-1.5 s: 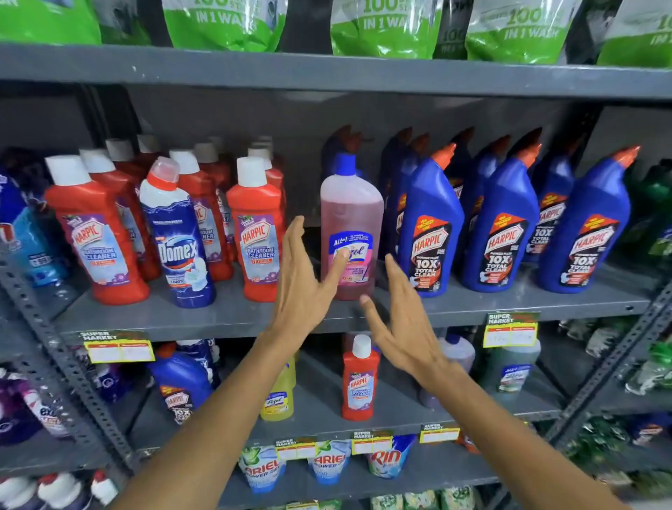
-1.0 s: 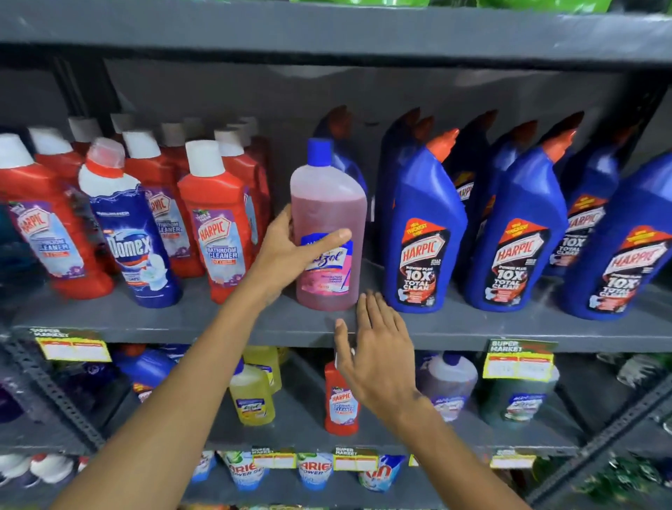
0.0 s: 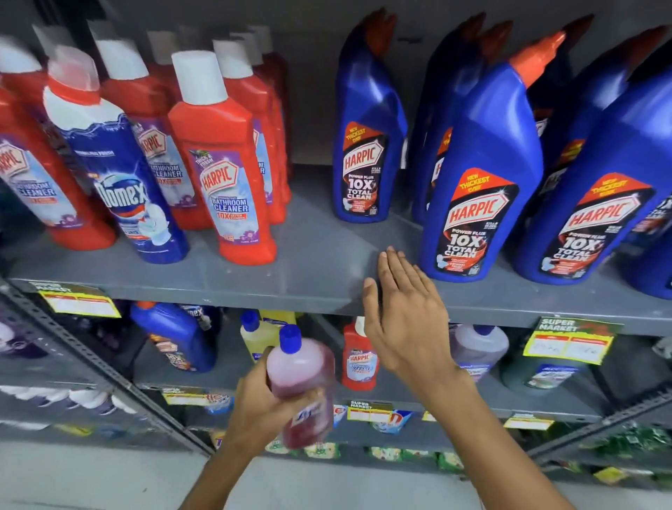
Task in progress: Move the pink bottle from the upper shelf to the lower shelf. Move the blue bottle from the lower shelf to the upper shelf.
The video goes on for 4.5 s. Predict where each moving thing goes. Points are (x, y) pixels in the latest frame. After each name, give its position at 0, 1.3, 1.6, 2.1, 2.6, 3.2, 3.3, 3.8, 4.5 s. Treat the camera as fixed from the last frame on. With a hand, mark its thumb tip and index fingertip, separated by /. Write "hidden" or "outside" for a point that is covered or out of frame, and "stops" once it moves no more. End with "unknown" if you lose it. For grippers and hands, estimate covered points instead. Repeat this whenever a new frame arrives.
pink Lizol bottle with blue cap: (302, 389) (311, 349) stops
blue Harpic bottle with orange cap: (173, 336) (173, 336) (173, 336) (173, 336) (173, 336) (173, 336) (164, 333) (162, 336) (118, 361)
left hand: (323, 397)/(296, 355) (312, 353)/(294, 327) (314, 349)/(297, 320) (315, 349)/(296, 317) (290, 361)/(274, 344) (165, 365)/(152, 344) (161, 369)/(158, 346) (170, 348)/(165, 338) (136, 400)/(139, 349)
right hand: (373, 281)/(388, 254) (375, 280)/(391, 255) (376, 280)/(391, 255) (374, 280)/(389, 255) (366, 301)/(371, 268) (201, 378)/(226, 346) (205, 371)/(228, 343) (208, 370)/(230, 344) (204, 371)/(200, 346)

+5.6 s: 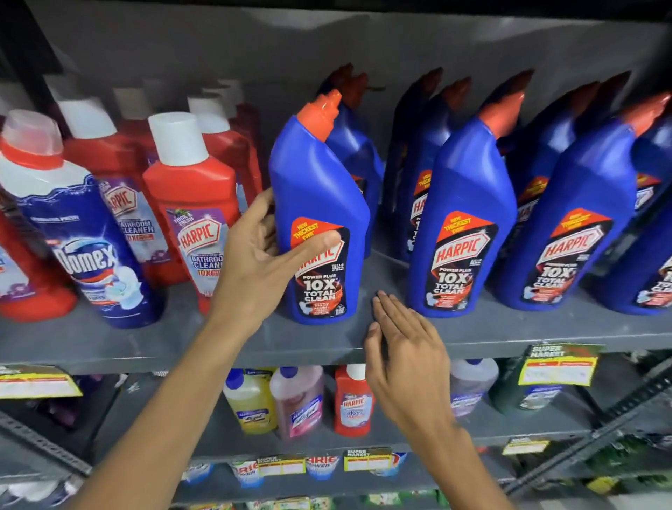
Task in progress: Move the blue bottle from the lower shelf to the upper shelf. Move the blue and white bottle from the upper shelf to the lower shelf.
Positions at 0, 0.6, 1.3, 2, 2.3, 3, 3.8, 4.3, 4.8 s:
blue Harpic bottle with orange cap: (319, 221) (339, 219) (343, 220) (341, 233) stops
blue and white Domex bottle: (76, 231) (76, 231) (76, 231) (76, 231) (76, 231) outside (122, 422) (141, 410) (141, 408)
left hand: (331, 237)/(304, 186) (346, 239)/(325, 195) (348, 239)/(329, 197) (249, 335)/(229, 314) (51, 272)/(46, 294) (19, 324)/(1, 268) (129, 449)/(124, 409) (136, 438)/(133, 402) (141, 432)/(136, 395)
right hand: (377, 329)/(379, 302) (378, 329)/(382, 300) (378, 328)/(381, 299) (322, 369)/(326, 327) (144, 370)/(167, 314) (152, 348)/(177, 314) stops

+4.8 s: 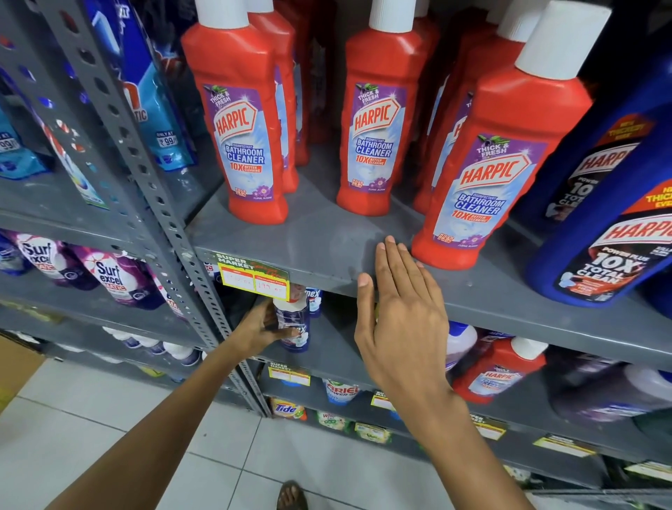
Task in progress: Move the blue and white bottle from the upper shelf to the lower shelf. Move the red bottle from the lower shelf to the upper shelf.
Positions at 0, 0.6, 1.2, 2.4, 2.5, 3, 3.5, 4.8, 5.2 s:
red Harpic bottle with white cap: (499, 369) (499, 369) (499, 369) (494, 392) (482, 385) (375, 226) (339, 144) (349, 146) (345, 153)
left hand: (293, 340)/(285, 306) (316, 414)/(298, 405) (496, 406)/(471, 372) (495, 413)/(468, 372) (490, 415)/(461, 371) (395, 276)/(364, 204) (350, 184)/(334, 113) (357, 212)/(334, 145) (357, 327)/(343, 323)
right hand: (373, 276)/(390, 247) (406, 319)/(416, 280) (537, 426)/(543, 401) (519, 401)/(496, 379) (517, 401)/(492, 382) (455, 323)/(460, 273) (386, 281)/(395, 250) (381, 277)/(388, 250) (422, 352)/(417, 325)

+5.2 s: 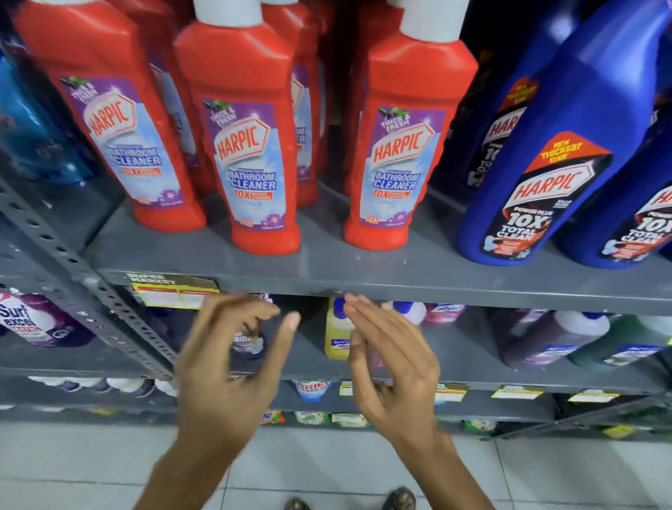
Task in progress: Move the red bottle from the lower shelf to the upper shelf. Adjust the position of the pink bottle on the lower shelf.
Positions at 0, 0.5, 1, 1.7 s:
pink Lizol bottle with blue cap: (407, 319) (407, 319) (407, 319) (451, 337)
left hand: (294, 326)/(278, 326) (403, 355)/(376, 333) (409, 338)/(379, 321) (448, 342)/(426, 324)
right hand: (368, 338)/(358, 312) (460, 370)/(457, 348) (468, 371)/(474, 347) (470, 377)/(478, 352)

